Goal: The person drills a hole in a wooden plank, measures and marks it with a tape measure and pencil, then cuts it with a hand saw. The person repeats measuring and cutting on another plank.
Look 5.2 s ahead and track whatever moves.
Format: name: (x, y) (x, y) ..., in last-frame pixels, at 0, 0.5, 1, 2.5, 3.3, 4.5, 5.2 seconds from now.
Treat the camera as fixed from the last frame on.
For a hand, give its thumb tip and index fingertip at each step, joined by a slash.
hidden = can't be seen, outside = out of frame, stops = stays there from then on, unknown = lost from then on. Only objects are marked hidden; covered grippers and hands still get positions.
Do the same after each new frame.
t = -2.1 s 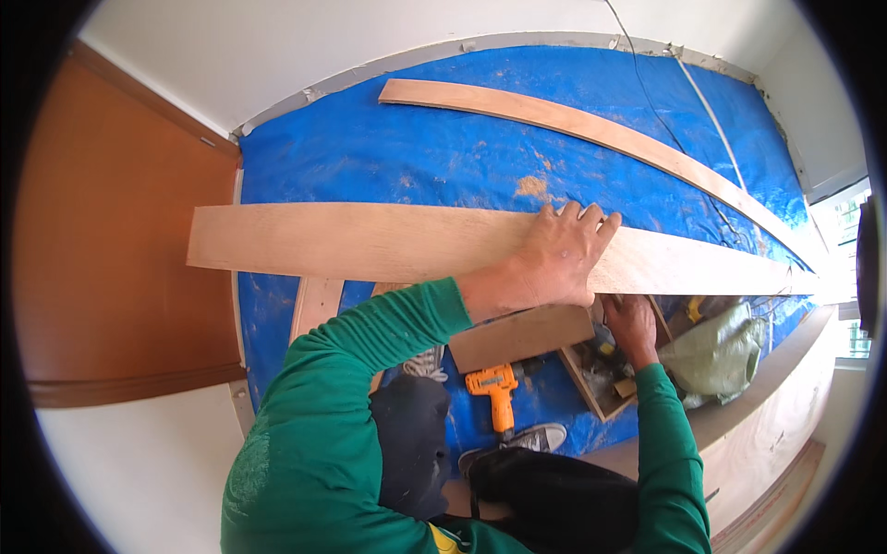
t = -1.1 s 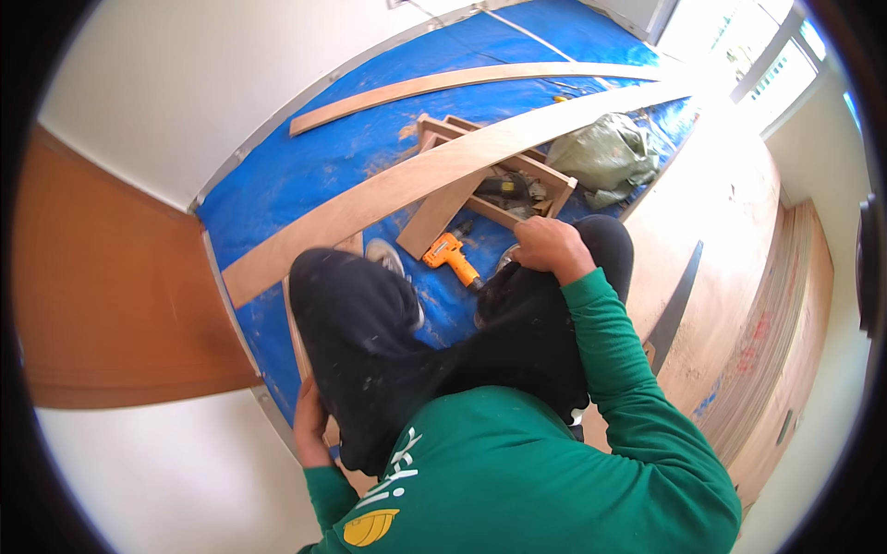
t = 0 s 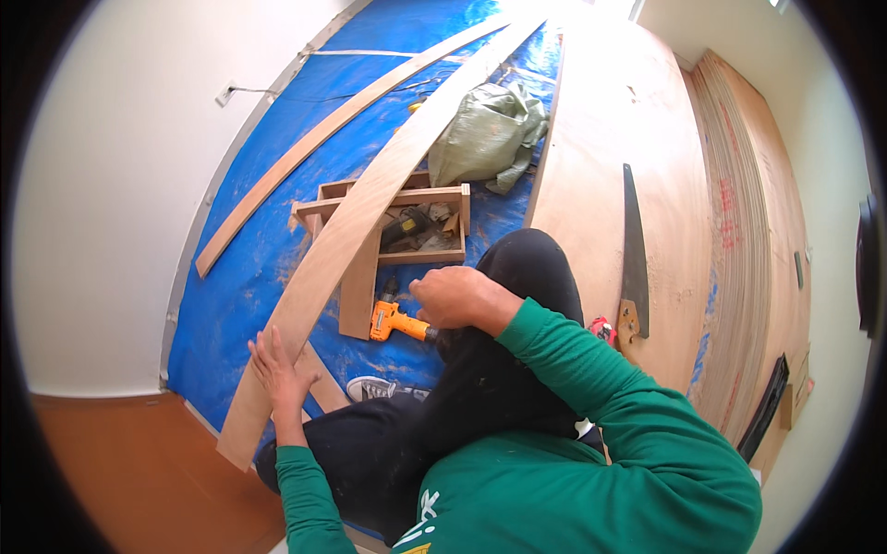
long plywood plank: (358, 215) (345, 204) (342, 205) (383, 192) (359, 236) (294, 215) (294, 215)
long plywood plank: (326, 127) (326, 127) (326, 127) (326, 127) (326, 127) (313, 151) (290, 156)
left hand: (307, 373)/(272, 325) (256, 362)/(259, 317) (250, 360)/(259, 314) (317, 370)/(277, 328) (316, 372)/(280, 323) (251, 234)/(235, 203) (225, 233)/(213, 197)
right hand: (429, 312)/(434, 305) (435, 311)/(432, 309) (435, 314)/(431, 312) (424, 321)/(433, 305) (424, 321)/(424, 296) (325, 226)/(330, 213) (325, 230)/(332, 215)

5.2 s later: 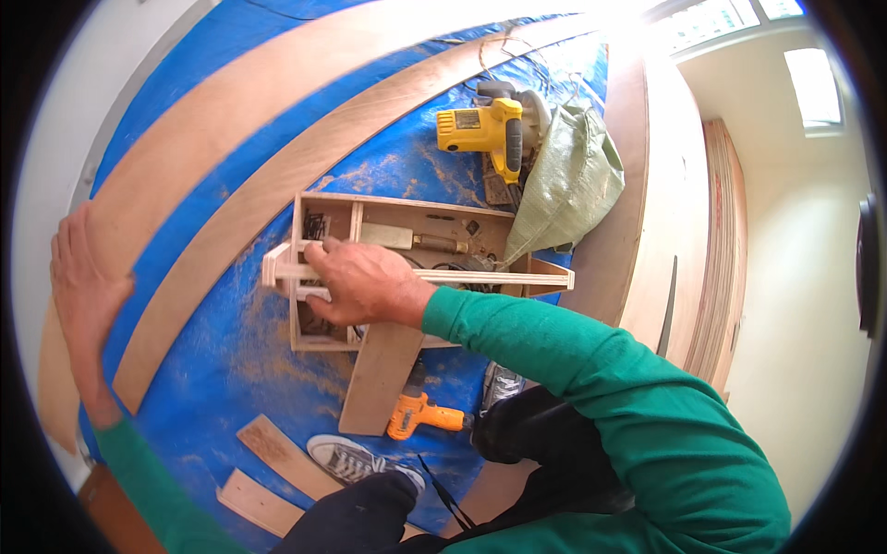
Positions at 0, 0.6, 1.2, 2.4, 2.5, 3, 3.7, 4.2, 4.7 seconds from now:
long plywood plank: (229, 104) (352, 279) (281, 306) (281, 306) (281, 306) (288, 304) (342, 371) (316, 335) (334, 265)
red tape measure: (631, 421) (631, 421) (631, 421) (503, 535) (496, 542) (482, 414) (454, 432) (445, 403) (520, 446)
left hand: (115, 279)/(87, 207) (344, 537)/(283, 519) outside outside outside outside outside outside (450, 473)/(440, 460)
right hand: (321, 298)/(327, 264) (636, 515)/(633, 494) (636, 396)/(640, 382) outside outside (436, 385)/(426, 341) (465, 478)/(460, 438) (436, 447)/(428, 404) outside

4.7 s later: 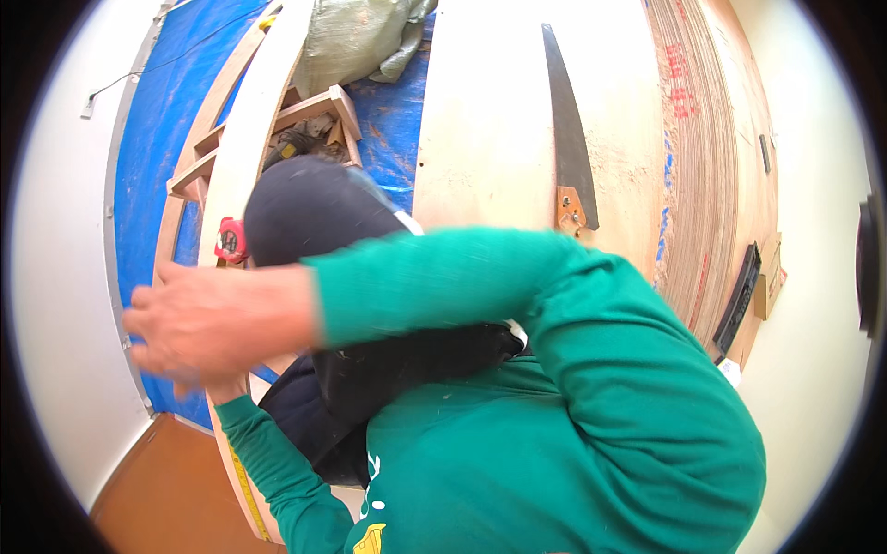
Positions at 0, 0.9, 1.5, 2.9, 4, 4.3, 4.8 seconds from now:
long plywood plank: (233, 180) (264, 298) (262, 213) (346, 238) (406, 190) (400, 177) (327, 216)
red tape measure: (231, 241) (256, 217) (258, 179) (285, 183) (376, 194) (378, 200) (315, 287)
short wide plywood offcut: (252, 256) (252, 256) (252, 256) (252, 256) (237, 266) (233, 277) (193, 257)
left hand: (222, 278)/(213, 266) (231, 267)/(227, 266) (229, 237)/(231, 236) (224, 275)/(223, 268) (247, 275)/(243, 279) (248, 280)/(245, 281) (226, 295)/(229, 291)
right hand: (191, 373)/(168, 349) (450, 121)/(444, 108) (450, 33)/(458, 20) (438, 66)/(439, 73) (262, 212)/(265, 194) (296, 220)/(306, 217) (306, 238)/(310, 245)

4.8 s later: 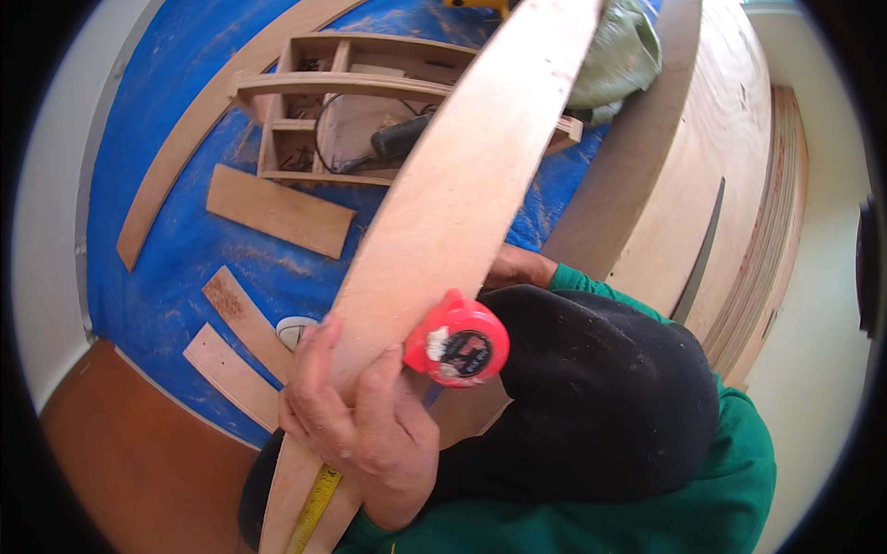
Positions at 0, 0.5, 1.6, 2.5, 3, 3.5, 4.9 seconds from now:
long plywood plank: (437, 222) (414, 191) (369, 303) (431, 148) (358, 324) (369, 316) (390, 280)
red tape measure: (459, 342) (369, 307) (406, 266) (352, 218) (427, 241) (440, 235) (513, 150)
orange pencil: hidden hidden hidden (653, 369) (697, 405) hidden (514, 283)
left hand: (382, 361)/(386, 354) (333, 346)/(324, 316) (383, 317)/(356, 292) (321, 260)/(320, 228) (377, 273)/(366, 244) (397, 270)/(366, 246) (454, 201)/(429, 177)
right hand: (432, 255)/(418, 257) (536, 258)/(515, 249) (645, 353)/(644, 355) (651, 379)/(651, 371) (741, 410)/(727, 372) (508, 265)/(500, 198) (485, 310)/(459, 303)

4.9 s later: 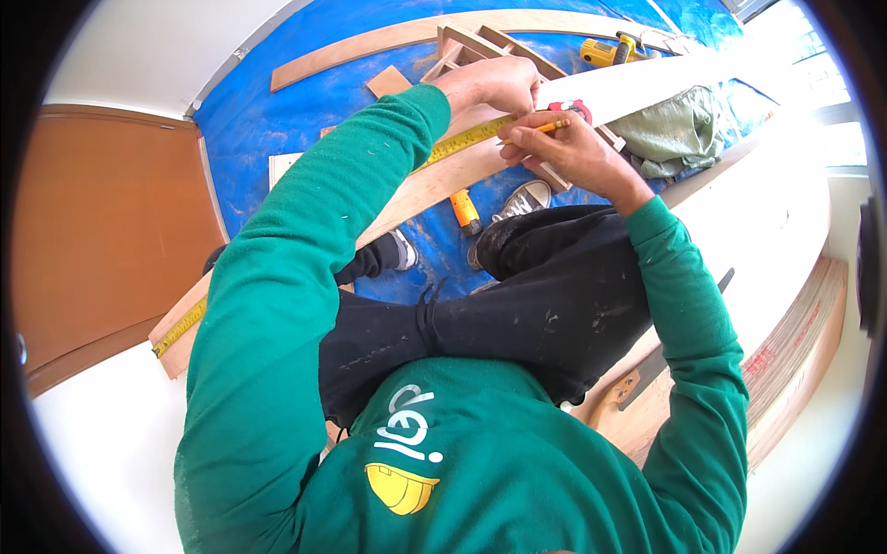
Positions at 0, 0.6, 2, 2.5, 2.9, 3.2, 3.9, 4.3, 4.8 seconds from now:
long plywood plank: (468, 150) (450, 163) (393, 188) (382, 194) (377, 200) (373, 202) (463, 154) (458, 157) (455, 159)
orange pencil: (538, 130) (526, 134) (359, 158) (344, 164) (344, 167) (368, 126) (528, 117) (518, 116) (512, 117)
left hand: (528, 122)/(521, 109) (522, 110)/(530, 104) (548, 95)/(542, 90) (550, 97)/(547, 94) (549, 100)/(543, 96) (541, 111)/(533, 106) (517, 106)/(516, 96) stops
right hand: (519, 122)/(506, 139) (506, 144)/(498, 132) (341, 181)/(345, 174) (333, 179)/(337, 180) (333, 182)/(337, 181) (354, 125)/(358, 118) (508, 125)/(506, 122) (497, 124)/(495, 123) (491, 124)/(490, 124)

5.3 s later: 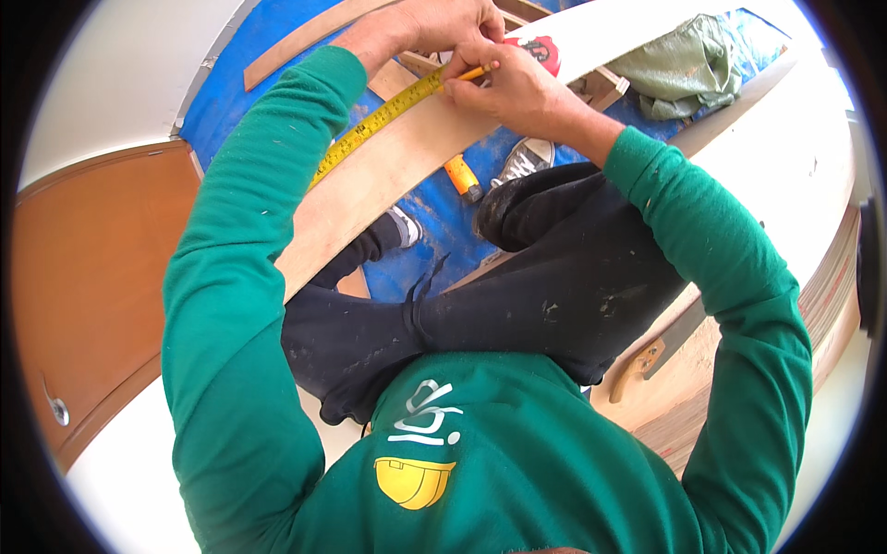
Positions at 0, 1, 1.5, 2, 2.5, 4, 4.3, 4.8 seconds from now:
long plywood plank: (423, 136) (412, 135) (418, 128) (433, 123) (338, 206) (447, 128) (437, 131) (427, 124)
red tape measure: (538, 57) (531, 55) (530, 55) (519, 62) (504, 72) (542, 85) (555, 100) (527, 104)
orange pencil: (471, 73) (463, 71) (458, 68) (529, 43) (546, 58) (541, 75) (531, 57) (513, 111)
left hand: (491, 57)/(488, 44) (487, 55)/(483, 46) (491, 56)/(491, 51) (496, 50)/(491, 41) (292, 215)/(291, 213) (484, 97)/(489, 84) (490, 104)/(491, 86) (482, 113)/(493, 92)
right hand: (452, 88)/(449, 84) (437, 83)/(435, 79) (430, 82)/(430, 78) (505, 35)/(506, 30) (518, 61)/(531, 56) (519, 65)/(528, 40) (539, 72)/(524, 46) (498, 127)/(496, 122)

